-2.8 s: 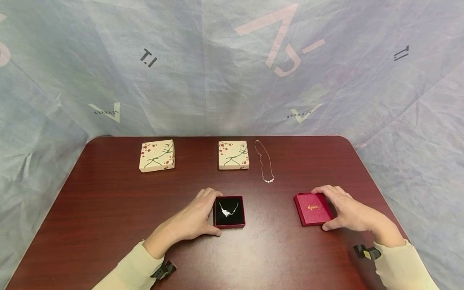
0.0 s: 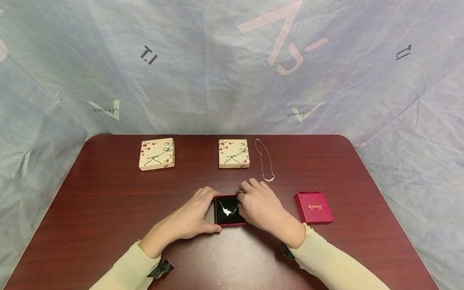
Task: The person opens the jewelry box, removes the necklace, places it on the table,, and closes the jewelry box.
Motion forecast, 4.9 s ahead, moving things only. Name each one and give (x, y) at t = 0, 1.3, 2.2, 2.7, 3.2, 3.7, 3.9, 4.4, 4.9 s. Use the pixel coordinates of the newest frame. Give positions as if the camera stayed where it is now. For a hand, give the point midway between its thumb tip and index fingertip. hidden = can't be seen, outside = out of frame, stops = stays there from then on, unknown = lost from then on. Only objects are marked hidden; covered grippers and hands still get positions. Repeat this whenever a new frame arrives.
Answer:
black foam insert: (229, 210) (230, 209) (230, 210) (230, 208) (231, 204) (232, 200) (233, 198) (232, 196) (231, 195)
silver necklace with heart pendant: (228, 210) (227, 210) (228, 212) (227, 210) (228, 205) (229, 202) (230, 200) (229, 198) (229, 196)
left hand: (222, 212) (222, 212) (222, 212) (222, 212) (220, 211) (221, 210) (223, 208) (221, 196) (223, 196)
right hand: (242, 203) (243, 205) (238, 201) (239, 198) (239, 192) (240, 188) (241, 186) (240, 183) (240, 178)

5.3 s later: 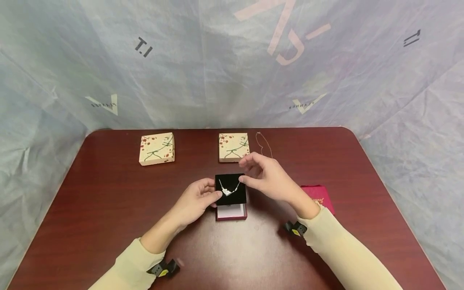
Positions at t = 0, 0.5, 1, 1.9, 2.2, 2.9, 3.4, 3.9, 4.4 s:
silver necklace with heart pendant: (228, 191) (227, 191) (226, 191) (226, 188) (226, 184) (225, 176) (225, 172) stops
right hand: (240, 173) (231, 190) (227, 194) (230, 190) (230, 187) (229, 176) (228, 173) (224, 173) (223, 171)

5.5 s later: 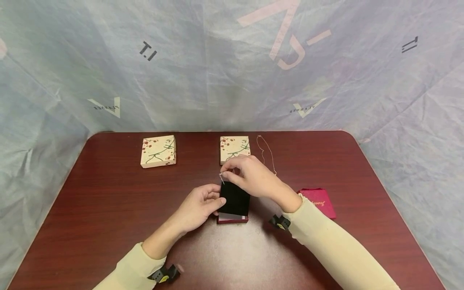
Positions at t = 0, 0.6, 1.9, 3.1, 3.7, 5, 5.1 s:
silver necklace with heart pendant: (222, 176) (224, 174) (233, 173) (244, 172) (248, 171) stops
right hand: (222, 175) (225, 174) (234, 172) (244, 168) (249, 167) stops

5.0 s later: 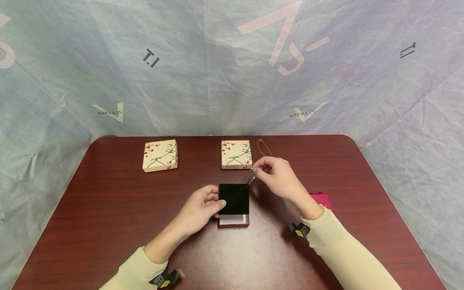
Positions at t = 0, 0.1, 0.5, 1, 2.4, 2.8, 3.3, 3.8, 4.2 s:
silver necklace with heart pendant: (252, 175) (252, 175) (247, 175) (246, 175) (259, 168) (274, 161) (290, 157) (287, 137) (286, 125)
right hand: (255, 170) (254, 170) (249, 171) (248, 169) (265, 155) (281, 146) (300, 137) (297, 117) (291, 107)

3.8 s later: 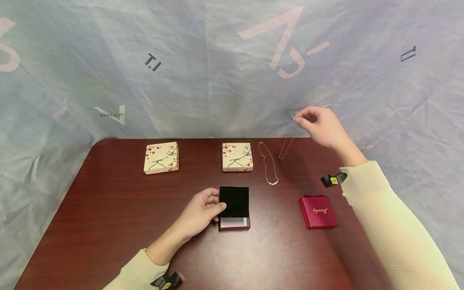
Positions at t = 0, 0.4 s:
silver necklace with heart pendant: (288, 139) (287, 127)
right hand: (298, 119) (292, 109)

